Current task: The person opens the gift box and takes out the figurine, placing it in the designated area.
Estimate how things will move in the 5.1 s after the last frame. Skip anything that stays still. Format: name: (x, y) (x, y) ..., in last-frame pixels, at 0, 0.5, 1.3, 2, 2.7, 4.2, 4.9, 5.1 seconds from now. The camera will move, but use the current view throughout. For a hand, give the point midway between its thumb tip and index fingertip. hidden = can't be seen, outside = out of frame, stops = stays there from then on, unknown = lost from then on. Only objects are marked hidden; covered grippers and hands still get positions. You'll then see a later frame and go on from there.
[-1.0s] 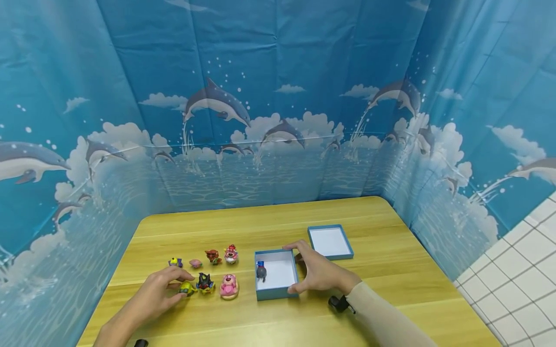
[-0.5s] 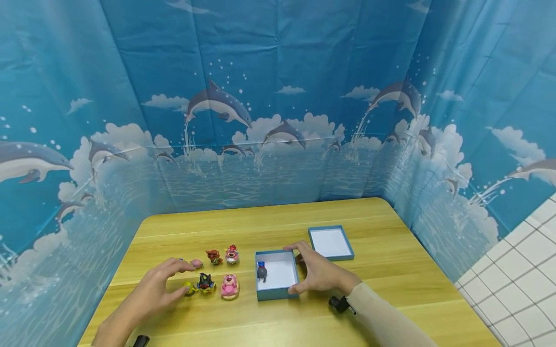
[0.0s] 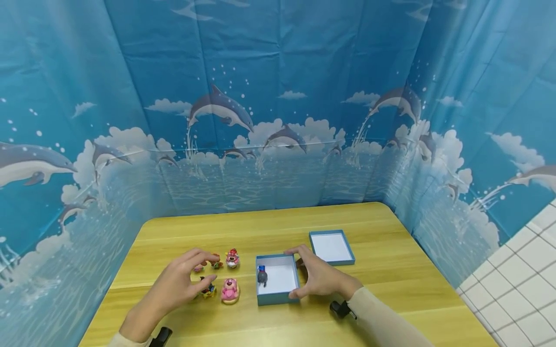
small gray figurine with blue cap: (262, 277) (262, 277) (262, 277) (267, 277) (266, 274) (267, 262) (264, 258) (263, 258)
left hand: (227, 269) (261, 271) (283, 280) (279, 289) (281, 284) (284, 268) (279, 259) (278, 257)

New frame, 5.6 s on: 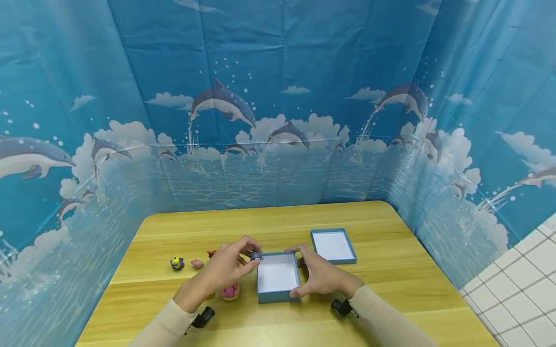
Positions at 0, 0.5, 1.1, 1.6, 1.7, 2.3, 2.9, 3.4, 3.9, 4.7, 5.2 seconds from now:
small gray figurine with blue cap: (255, 256) (247, 256) (235, 255) (220, 254) (217, 253) (201, 253) (189, 259) (182, 264) (176, 268) (168, 282) (169, 284)
left hand: (270, 256) (262, 256) (250, 255) (235, 253) (231, 252) (216, 250) (204, 255) (197, 262) (189, 267) (181, 281) (183, 282)

